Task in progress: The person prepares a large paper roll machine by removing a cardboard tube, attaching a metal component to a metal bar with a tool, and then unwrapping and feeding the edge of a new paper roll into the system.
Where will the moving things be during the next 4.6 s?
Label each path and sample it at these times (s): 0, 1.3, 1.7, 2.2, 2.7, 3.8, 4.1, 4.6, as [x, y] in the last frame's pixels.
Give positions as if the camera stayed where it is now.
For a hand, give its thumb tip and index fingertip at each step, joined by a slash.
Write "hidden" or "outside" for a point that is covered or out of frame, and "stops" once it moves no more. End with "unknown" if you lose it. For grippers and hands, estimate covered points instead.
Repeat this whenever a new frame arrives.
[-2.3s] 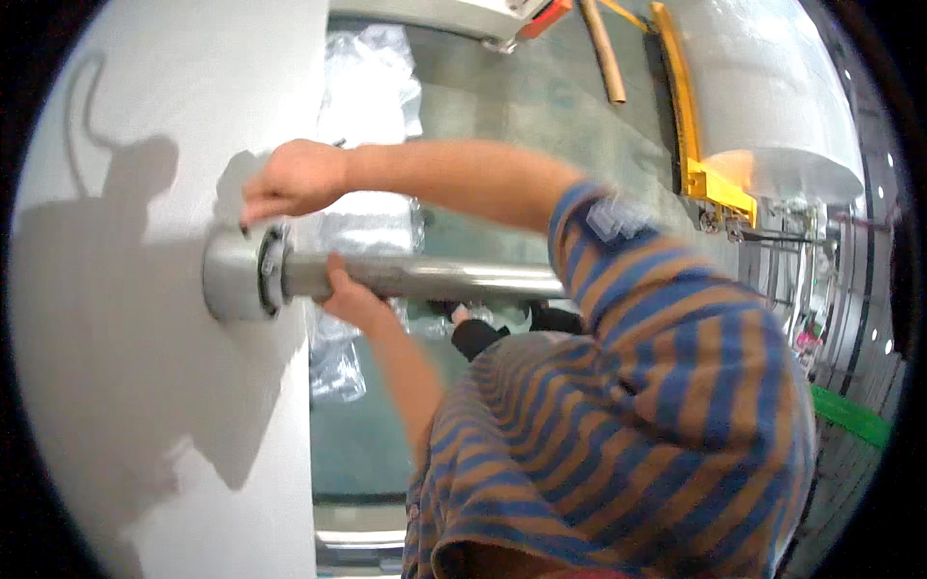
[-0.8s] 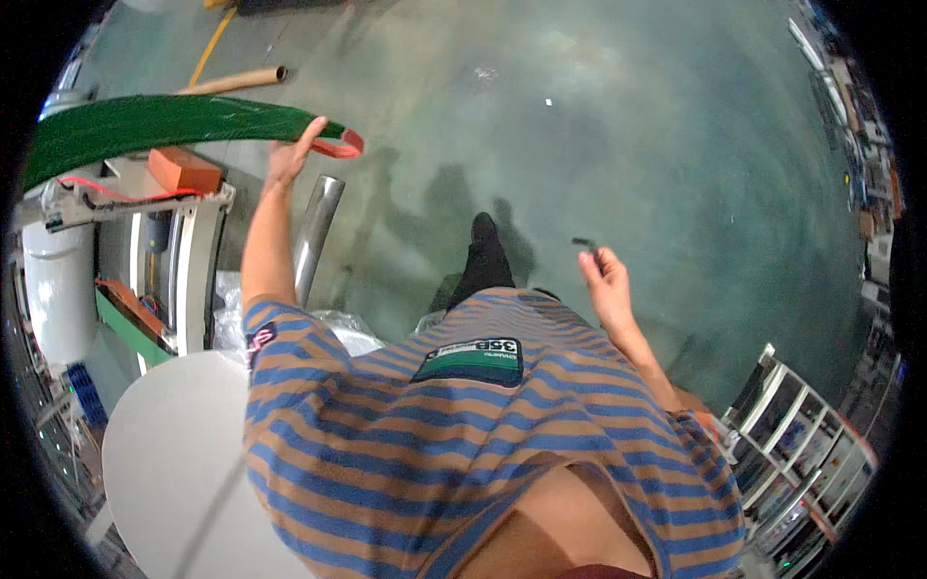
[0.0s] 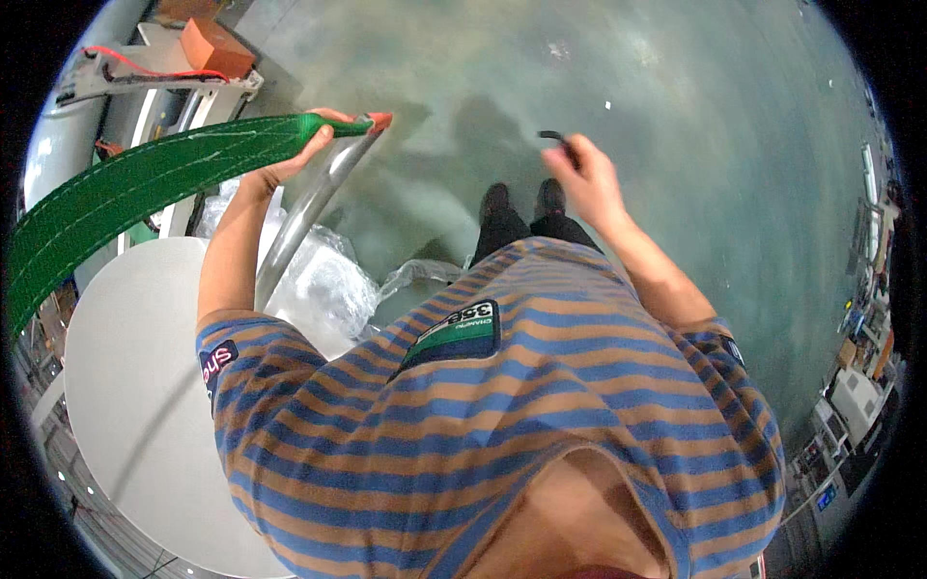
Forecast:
black hex key: [558, 140] hidden [459, 151] [633, 170] [600, 162] [616, 120] [538, 159] [584, 395]
green lifting sling with red loop: [181, 164] [94, 212] [190, 246] [133, 238] [132, 245] [161, 265] stops
left hand: [336, 131]/[347, 122] [384, 125]/[381, 133] [304, 189]/[301, 195] [308, 156]/[309, 170] [284, 158]/[283, 166] [540, 350]/[529, 355] [574, 346]/[561, 349] [597, 414]/[581, 420]
right hand: [531, 149]/[538, 150] [417, 133]/[419, 129] [445, 153]/[454, 163] [617, 146]/[622, 156] [591, 163]/[597, 171] [567, 120]/[581, 124] [518, 167]/[529, 168] [584, 394]/[567, 397]

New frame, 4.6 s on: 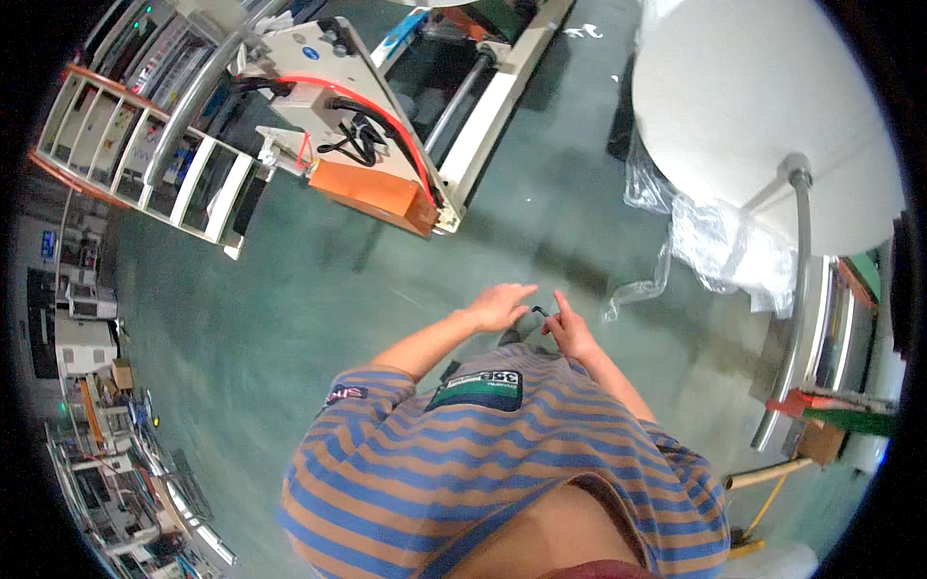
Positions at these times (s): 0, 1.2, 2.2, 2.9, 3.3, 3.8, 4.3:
left hand: [526, 309]/[533, 287] [320, 104]/[312, 100] [489, 140]/[488, 125] [538, 140]/[536, 132] [553, 99]/[552, 95] [574, 95]/[575, 91] [584, 79]/[585, 78]
right hand: [549, 320]/[555, 297] [515, 200]/[523, 203] [566, 250]/[569, 263] [597, 201]/[595, 209] [615, 229]/[612, 237] [608, 186]/[608, 198] [635, 158]/[632, 167]

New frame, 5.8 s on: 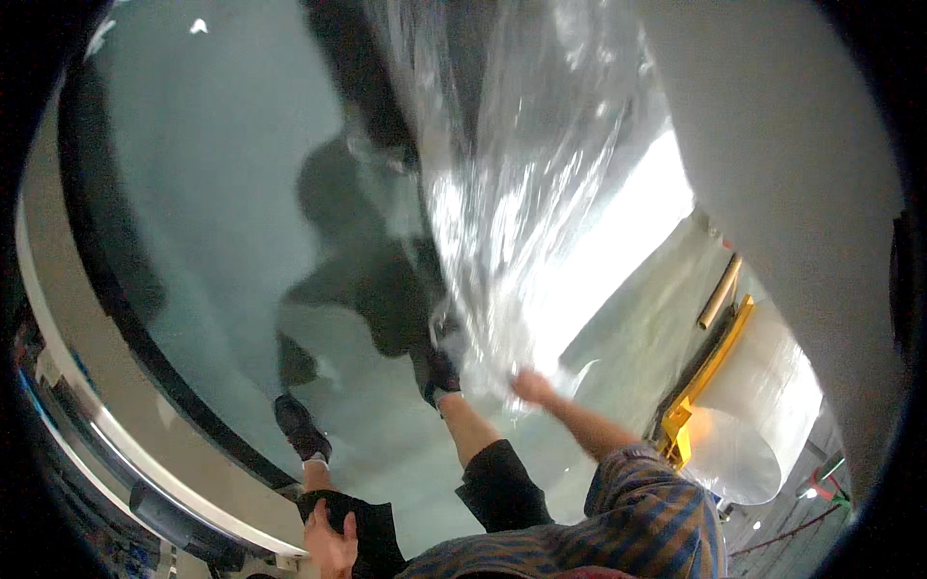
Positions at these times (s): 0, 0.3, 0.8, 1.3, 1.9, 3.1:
clear plastic wrap: [536, 203] [496, 280] [429, 426] [579, 471] outside [686, 510]
left hand: [351, 519]/[317, 497] [357, 501]/[295, 461] outside outside outside unknown
right hand: [503, 386]/[510, 383] [483, 523]/[486, 509] outside outside outside unknown

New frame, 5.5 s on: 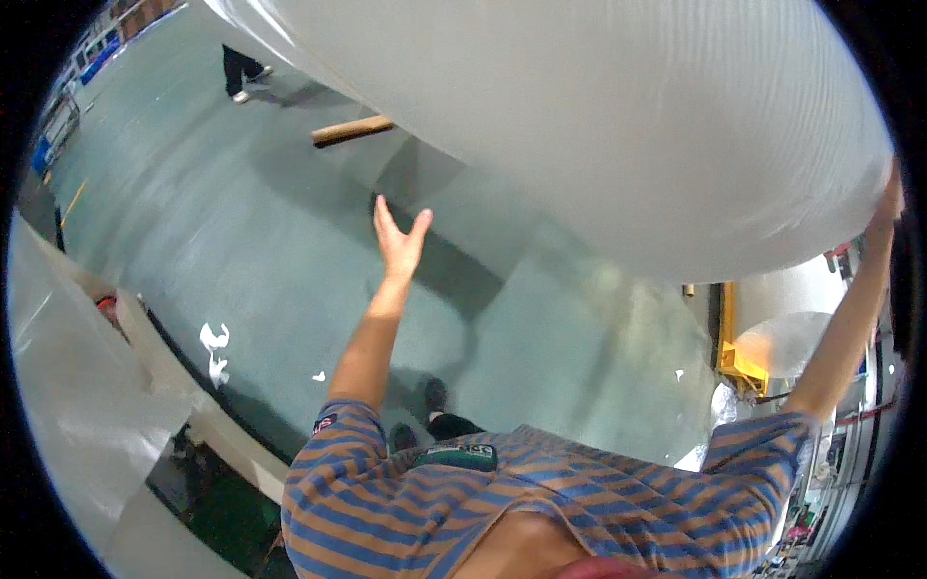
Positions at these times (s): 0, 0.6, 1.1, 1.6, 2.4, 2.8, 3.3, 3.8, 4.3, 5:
large white paper roll: [637, 123] [567, 108] [517, 92] [468, 35] [570, 27] [616, 28] [662, 68] [661, 33] [667, 27] [629, 6]
left hand: [428, 215]/[379, 198] [401, 92]/[379, 88] [383, 55]/[385, 66] outside [625, 37]/[609, 19] [679, 125]/[672, 111] [689, 66]/[709, 87] [652, 48]/[632, 38] [629, 53]/[611, 38] [561, 115]/[542, 104]

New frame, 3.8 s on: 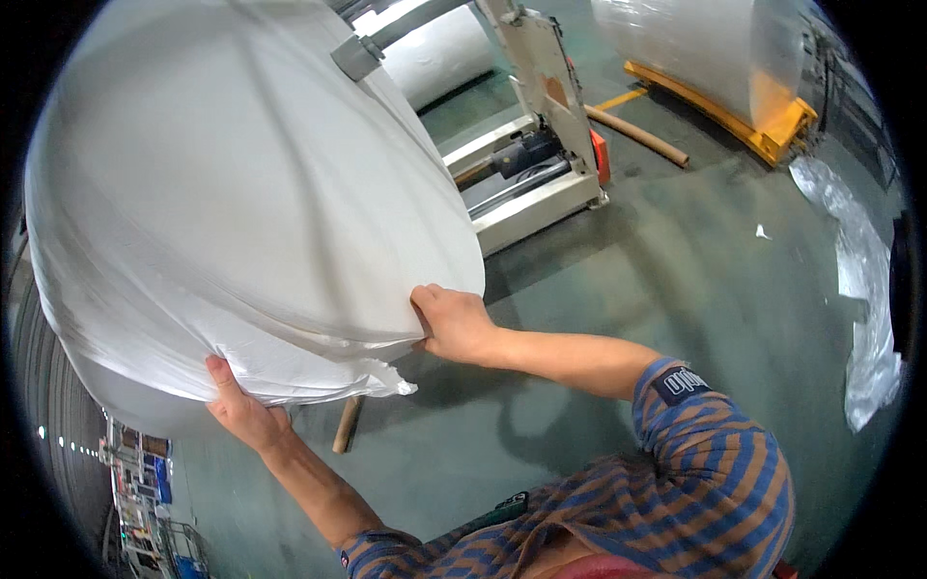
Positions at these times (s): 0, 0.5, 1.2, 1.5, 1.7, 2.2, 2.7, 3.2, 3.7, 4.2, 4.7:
large white paper roll: [246, 203] [261, 153] [258, 165] [253, 144] [260, 129] [290, 111] [326, 105] [348, 158] [346, 80] [279, 44] outside
left hand: [211, 356]/[218, 337] [245, 329]/[240, 316] [354, 349]/[345, 346] [392, 333]/[377, 333] [404, 328]/[398, 325] [366, 438]/[356, 434] [208, 243]/[198, 248] [334, 227]/[298, 232] [429, 237]/[391, 238] [309, 218]/[289, 239] unknown
right hand: [421, 340]/[423, 304] [430, 306]/[428, 277] [464, 294]/[458, 277] [486, 290]/[480, 269] [551, 296]/[545, 281] [611, 220]/[611, 217] [570, 143]/[564, 142] [492, 28]/[486, 14] [405, 14]/outside [415, 21]/[408, 5] [330, 51]/[313, 35]

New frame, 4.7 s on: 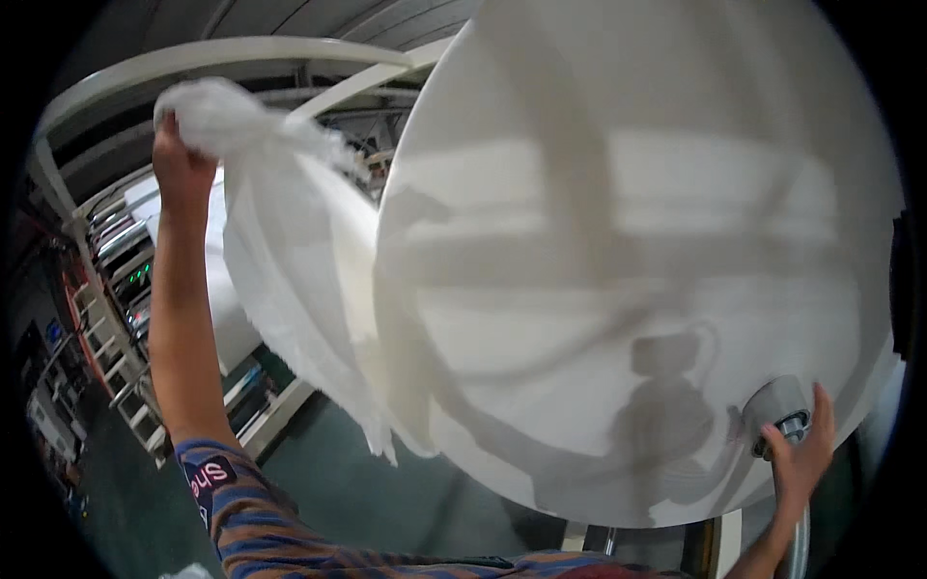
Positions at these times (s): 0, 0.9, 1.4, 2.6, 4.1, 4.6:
large white paper roll: [637, 275] [583, 281] [624, 234] [620, 236] [575, 288] [533, 361]
left hand: [168, 116]/[189, 99] [369, 371]/[326, 332] [284, 297]/[295, 275] [443, 561]/[407, 557] [286, 302]/[281, 294] [296, 363]/[295, 361]
right hand: [748, 439]/[809, 377] [322, 263]/[308, 259] [350, 360]/[335, 298] outside [425, 239]/[406, 155] [338, 236]/[347, 205]

